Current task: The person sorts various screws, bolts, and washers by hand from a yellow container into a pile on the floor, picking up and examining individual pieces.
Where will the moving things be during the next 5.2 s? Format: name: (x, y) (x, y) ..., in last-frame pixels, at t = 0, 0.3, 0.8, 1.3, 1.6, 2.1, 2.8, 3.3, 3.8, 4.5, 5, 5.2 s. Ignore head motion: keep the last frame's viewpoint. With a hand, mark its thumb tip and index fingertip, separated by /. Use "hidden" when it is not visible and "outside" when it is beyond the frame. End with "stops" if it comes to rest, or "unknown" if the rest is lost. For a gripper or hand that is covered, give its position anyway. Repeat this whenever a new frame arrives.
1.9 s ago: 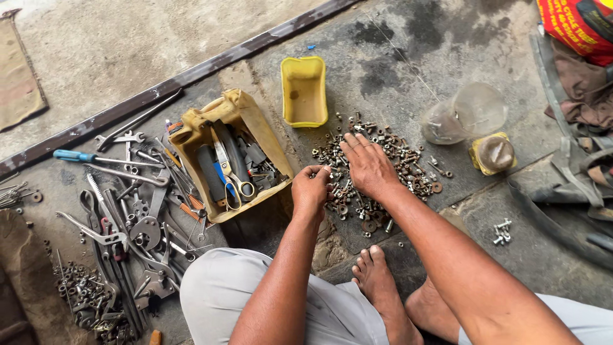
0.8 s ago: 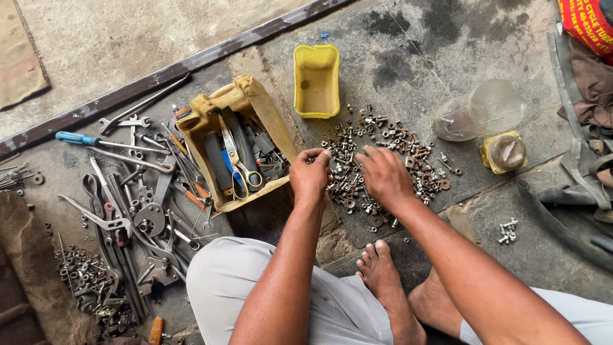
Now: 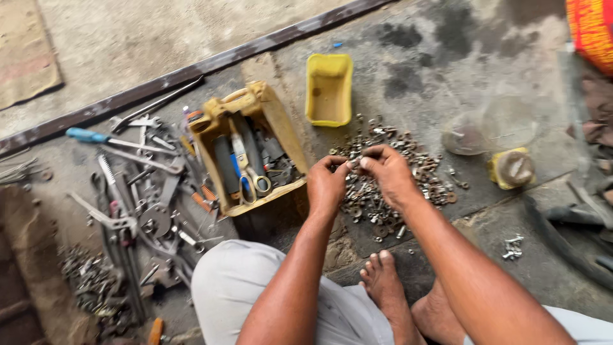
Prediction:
handful of metal bolts: hidden hidden hidden hidden hidden hidden (368, 206) (381, 200) (378, 202) (340, 182) stops
short steel bolt: (349, 165) (363, 169) (383, 187) (410, 214) (409, 216) (407, 218) hidden hidden hidden hidden hidden hidden
small steel nut: (355, 163) (368, 169) (387, 188) hidden hidden hidden hidden hidden hidden hidden hidden hidden
left hand: (349, 164)/(344, 162) (362, 169)/(358, 167) (382, 187)/(378, 193) (408, 216)/(402, 215) (408, 223)/(403, 219) (403, 223)/(396, 220) (373, 194)/(373, 187) (371, 178)/(394, 184) (386, 184)/(388, 178) (336, 168)/(336, 159) (340, 170)/(341, 160) (342, 170)/(343, 161)
right hand: (361, 161)/(360, 154) (373, 170)/(369, 161) (393, 193)/(390, 184) (411, 202)/(405, 208) (415, 207)/(403, 199) (415, 211)/(400, 203) (487, 227)/(490, 222) (439, 196)/(439, 187) (399, 207)/(402, 189) (423, 222)/(417, 212) (416, 217)/(402, 205) (422, 221)/(414, 211)

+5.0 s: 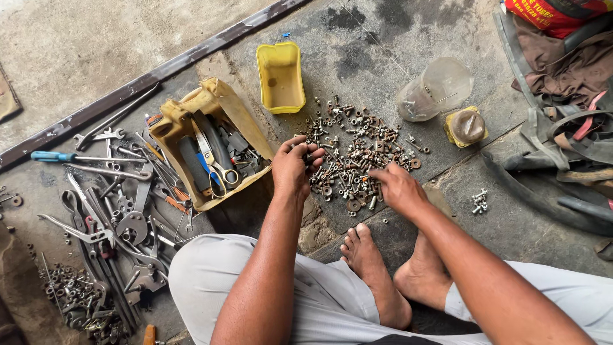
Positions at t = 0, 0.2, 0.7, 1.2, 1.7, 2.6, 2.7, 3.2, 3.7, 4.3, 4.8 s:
handful of metal bolts: (308, 159) (310, 159) (316, 164) hidden hidden hidden hidden hidden (326, 174) (325, 171) hidden
short steel bolt: hidden hidden hidden hidden (355, 167) (359, 161) (357, 162) (399, 168) hidden hidden hidden
left hand: (303, 146)/(304, 137) (305, 146)/(306, 138) (313, 151)/(315, 142) (334, 158)/(338, 153) (344, 171)/(352, 168) (357, 166)/(357, 160) (356, 168)/(356, 160) (347, 168)/(344, 156) (328, 161)/(328, 152) (326, 160)/(328, 150) (339, 158)/(339, 155)
right hand: (386, 185)/(372, 175) (393, 187)/(384, 179) (376, 196)/(377, 181) (376, 191)/(375, 177) (368, 173)/(372, 166) (367, 163)/(364, 155) (367, 162)/(363, 157) (403, 170)/(402, 165) (496, 210)/(493, 204) (408, 175)/(398, 163) (400, 181)/(403, 176)

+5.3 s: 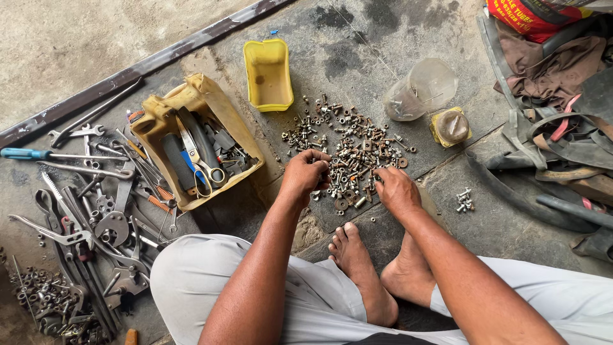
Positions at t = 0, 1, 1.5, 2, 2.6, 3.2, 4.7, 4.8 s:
left hand: (326, 164)/(329, 161) (325, 163)/(329, 161) (324, 165)/(329, 162) (323, 165)/(329, 162) (327, 168)/(332, 164) (340, 167)/(340, 168) (196, 145)/(188, 134) (205, 139)/(200, 126)
right hand: (377, 184)/(376, 174) (443, 182)/(441, 168) (376, 184)/(379, 184) (368, 186)/(372, 185) (364, 172)/(366, 164) (346, 168)/(344, 161) (267, 204)/(269, 198) (269, 206)/(269, 198)

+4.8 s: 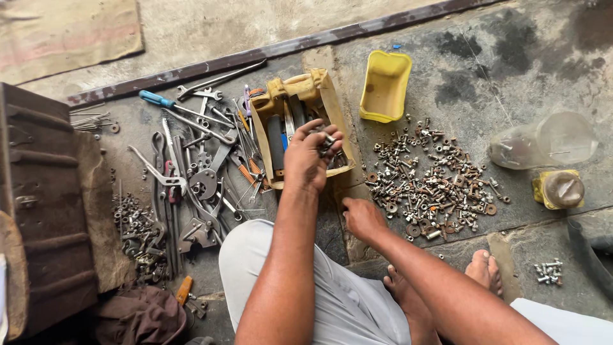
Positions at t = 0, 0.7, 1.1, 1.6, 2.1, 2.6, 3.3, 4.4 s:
handful of metal bolts: (326, 144) (352, 151) (366, 159) (369, 160) (387, 169) (380, 168) stops
left hand: (321, 135)/(319, 122) (351, 140)/(352, 127) (366, 148)/(370, 136) (368, 151)/(373, 136) (385, 155)/(399, 148) (378, 155)/(388, 149) (379, 157)/(389, 151) (383, 158)/(393, 151)
right hand: (344, 213)/(346, 206) (411, 204)/(405, 196) (396, 215)/(393, 208) (384, 229)/(388, 221) (422, 211)/(420, 192) (439, 217)/(438, 207) (409, 206)/(413, 197) (425, 218)/(425, 207)

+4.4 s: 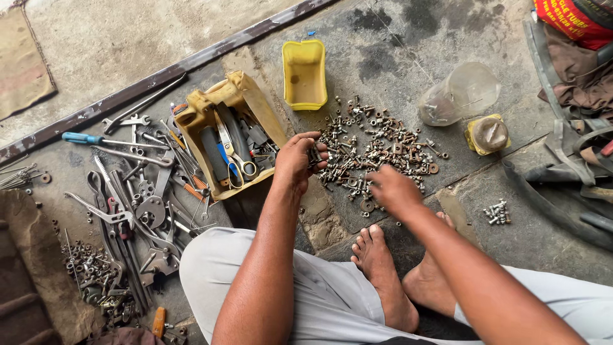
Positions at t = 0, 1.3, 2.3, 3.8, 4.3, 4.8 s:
handful of metal bolts: (313, 156) hidden (303, 157) (303, 150) stops
short steel bolt: hidden (358, 177) hidden (482, 198) stops
left hand: (309, 143)/(317, 134) (361, 182)/(353, 182) (302, 144)/(300, 135) (295, 137)/(299, 129) (293, 134)/(298, 126) (293, 132)/(299, 126)
right hand: (372, 189)/(370, 178) (362, 174)/(358, 169) (464, 179)/(466, 171) (335, 173)/(328, 162) (335, 161)/(328, 156) (333, 169)/(328, 165)

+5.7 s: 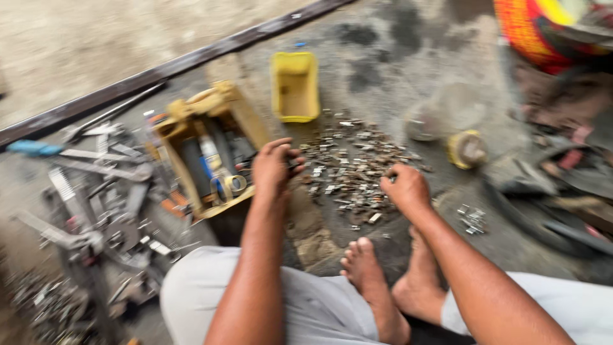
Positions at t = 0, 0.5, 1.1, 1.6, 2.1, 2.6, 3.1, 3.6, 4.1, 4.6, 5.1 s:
handful of metal bolts: (290, 165) (288, 171) (293, 169) (286, 163) (287, 159) hidden hidden hidden (303, 164) (287, 171) hidden
small silver bolt with nut: hidden hidden hidden hidden hidden (310, 138) (320, 145) (365, 149) hidden hidden hidden
left hand: (287, 148)/(289, 139) (286, 154)/(291, 148) (291, 151)/(294, 145) (282, 146)/(286, 141) (280, 143)/(285, 138) (302, 139)/(302, 139) (316, 144)/(314, 144) (317, 147)/(311, 137) (286, 143)/(310, 143) (291, 148)/(289, 146) (291, 150)/(290, 151)
right hand: (385, 180)/(390, 177) (463, 219)/(466, 221) (421, 188)/(415, 182) (329, 179)/(332, 174) (325, 139)/(327, 127) (316, 138)/(315, 130) (327, 136)/(327, 132) (371, 148)/(370, 143) (467, 211)/(471, 203) (364, 175)/(362, 167) (327, 166)/(328, 164)

